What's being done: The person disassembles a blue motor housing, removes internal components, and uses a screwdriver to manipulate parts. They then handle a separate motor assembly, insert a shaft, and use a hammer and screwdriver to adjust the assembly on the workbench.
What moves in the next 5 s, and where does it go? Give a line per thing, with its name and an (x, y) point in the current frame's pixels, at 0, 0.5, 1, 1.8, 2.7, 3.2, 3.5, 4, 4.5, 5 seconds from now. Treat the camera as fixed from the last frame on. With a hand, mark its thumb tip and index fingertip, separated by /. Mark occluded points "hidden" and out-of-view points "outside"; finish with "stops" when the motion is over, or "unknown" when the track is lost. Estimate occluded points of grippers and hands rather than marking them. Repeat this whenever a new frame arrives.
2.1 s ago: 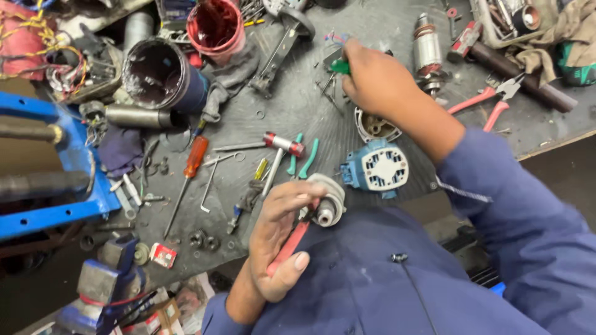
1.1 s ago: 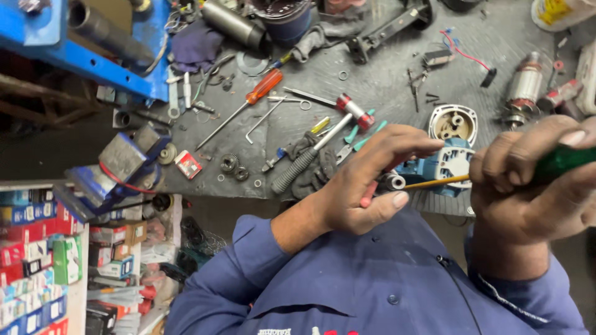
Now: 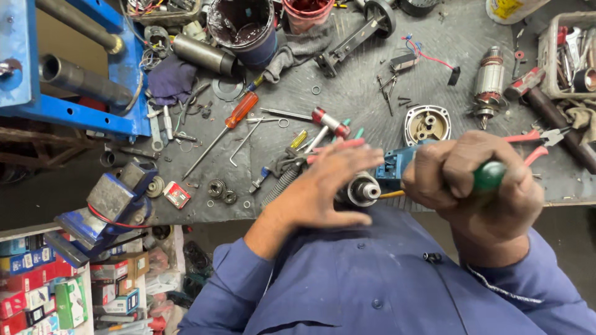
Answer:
green-handled screwdriver with yellow shaft: (438, 185) (428, 190) (430, 194) (428, 217) (451, 210) (443, 213) (441, 216) (426, 221) (427, 225) (423, 223)
red-handled pliers: (331, 152) (326, 157) (329, 154) (311, 128) (361, 163) (358, 166) (364, 167) (362, 168) (367, 178) (365, 180)
left hand: (366, 219)/(373, 156) (371, 213)/(367, 151) (359, 218)/(368, 163) (274, 130)/(292, 58) (366, 202)/(389, 130) (377, 200)/(382, 139) (384, 201)/(390, 144) (382, 197)/(385, 144) (387, 198)/(390, 152) (382, 209)/(387, 161)
right hand: (531, 177)/(468, 196) (479, 183)/(436, 209) (485, 201)/(444, 216) (526, 224)/(472, 228) (535, 214)/(490, 214) (529, 218)/(479, 225) (523, 221)/(471, 229) (495, 237)/(445, 239) (496, 243)/(453, 247) (488, 239)/(445, 243)

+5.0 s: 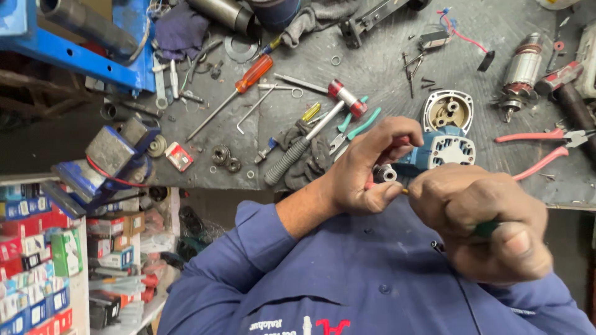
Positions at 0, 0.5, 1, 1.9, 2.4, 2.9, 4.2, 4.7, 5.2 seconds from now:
green-handled screwdriver with yellow shaft: (447, 210) (446, 194) (443, 193) (463, 162) (506, 199) (543, 114) hidden hidden hidden
red-handled pliers: (384, 160) (383, 162) (375, 179) (380, 165) (378, 167) (317, 122) (287, 116) stops
left hand: (399, 191)/(410, 142) (399, 189)/(410, 140) (395, 203)/(408, 152) (396, 191)/(407, 140) (389, 205)/(413, 106) (337, 125)/(309, 61) unknown
right hand: (523, 234)/(466, 233) (535, 210)/(481, 219) (515, 207)/(461, 223) (560, 141)/(502, 176) outside/(554, 225) outside/(591, 115) unknown

